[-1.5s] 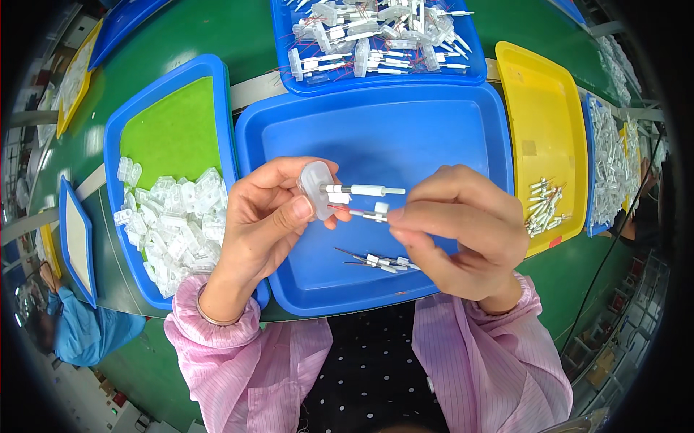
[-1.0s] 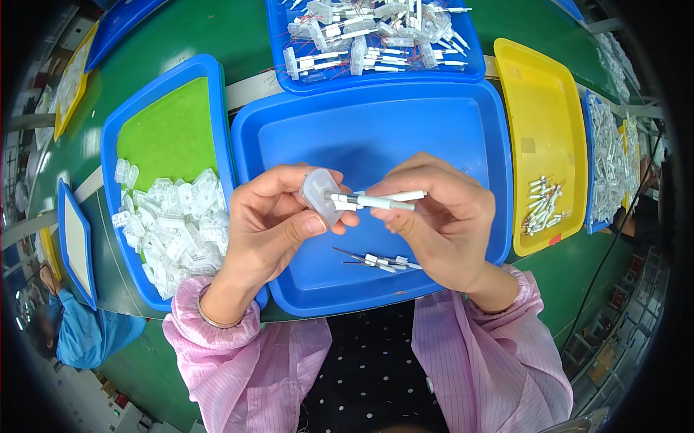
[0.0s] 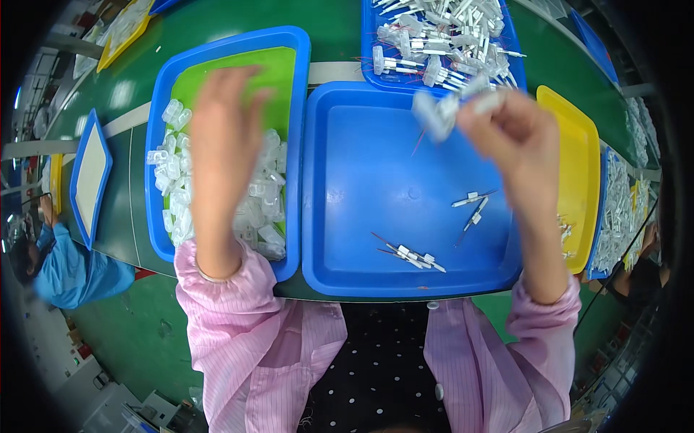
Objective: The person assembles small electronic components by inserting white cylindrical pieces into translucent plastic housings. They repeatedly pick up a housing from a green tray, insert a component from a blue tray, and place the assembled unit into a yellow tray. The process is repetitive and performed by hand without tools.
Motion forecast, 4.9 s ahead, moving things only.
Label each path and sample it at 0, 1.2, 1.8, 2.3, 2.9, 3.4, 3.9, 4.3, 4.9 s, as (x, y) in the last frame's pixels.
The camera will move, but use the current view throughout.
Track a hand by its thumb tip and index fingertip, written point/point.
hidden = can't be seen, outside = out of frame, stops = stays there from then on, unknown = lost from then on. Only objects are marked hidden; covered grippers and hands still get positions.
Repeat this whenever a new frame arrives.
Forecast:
translucent plastic housing: hidden (378, 125) (396, 160) (415, 182) (409, 186) (401, 167) (408, 160) (409, 167) (412, 173)
white cylindrical wired component: hidden (410, 240) (457, 184) (439, 188) (427, 190) (432, 179) (431, 159) (439, 169) (449, 183)
white cylindrical wired component: hidden hidden hidden hidden hidden hidden (523, 195) (486, 179) (471, 214)
left hand: (261, 95)/(258, 70) (377, 126)/(386, 104) (389, 163)/(409, 136) (408, 197)/(429, 159) (409, 206)/(418, 173) (400, 182)/(404, 149) (400, 168)/(412, 142) (400, 177)/(417, 144) (411, 192)/(419, 148)
right hand: (458, 118)/(469, 128) (421, 236)/(425, 232) (460, 193)/(465, 178) (444, 196)/(450, 184) (429, 193)/(434, 189) (562, 224)/(562, 224) (522, 204)/(528, 187) (486, 190)/(488, 169) (471, 218)/(481, 202)

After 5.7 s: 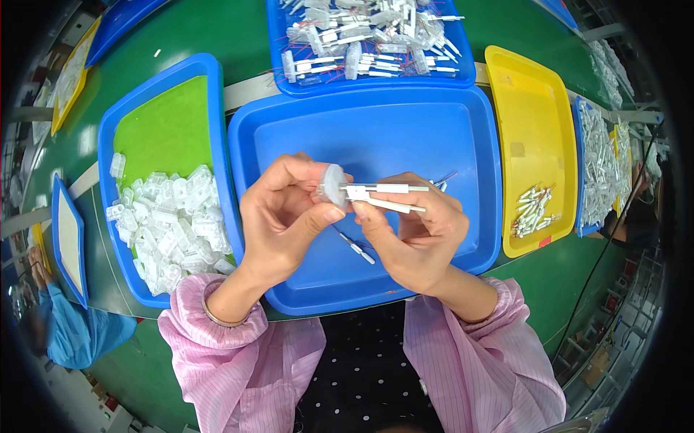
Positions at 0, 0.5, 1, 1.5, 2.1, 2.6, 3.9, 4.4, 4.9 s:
translucent plastic housing: (334, 188) (384, 33) hidden hidden hidden hidden hidden hidden hidden
white cylindrical wired component: (386, 188) (417, 4) hidden hidden hidden hidden hidden hidden hidden
white cylindrical wired component: (384, 204) (424, 13) hidden hidden hidden hidden hidden hidden hidden
translucent plastic housing: (117, 166) (119, 166) (121, 166) (154, 166) (293, 170) (294, 175) (328, 201) (351, 210) (327, 175)
white cylindrical wired component: (358, 250) (358, 250) (358, 250) (339, 246) (395, 173) (384, 191) (350, 206) (362, 223) (344, 178)
left hand: (343, 211)/(334, 170) (124, 155)/(125, 143) (122, 169)/(114, 157) (135, 149)/(136, 132) (280, 181)/(295, 117) (295, 195)/(298, 127) (329, 224)/(328, 180) (332, 228)/(326, 185) (309, 191)/(306, 153)
right hand: (360, 208)/(365, 193) (410, 30)/(412, 31) (370, 124)/(365, 113) (363, 253)/(360, 246) (410, 184)/(406, 158) (399, 203)/(411, 188) (365, 209)/(372, 199) (396, 239)/(398, 215) (535, 195)/(535, 192)

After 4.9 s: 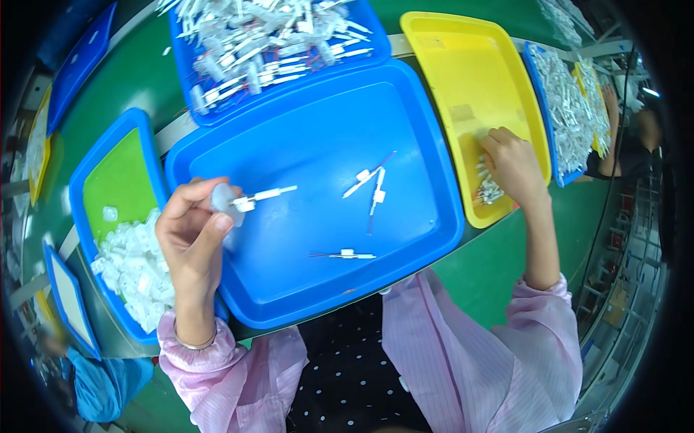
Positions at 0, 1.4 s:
white cylindrical wired component: (260, 196) (243, 194)
left hand: (226, 218)/(221, 182) (209, 229)/(220, 181)
right hand: (495, 155)/(494, 152) (321, 204)/(306, 187)

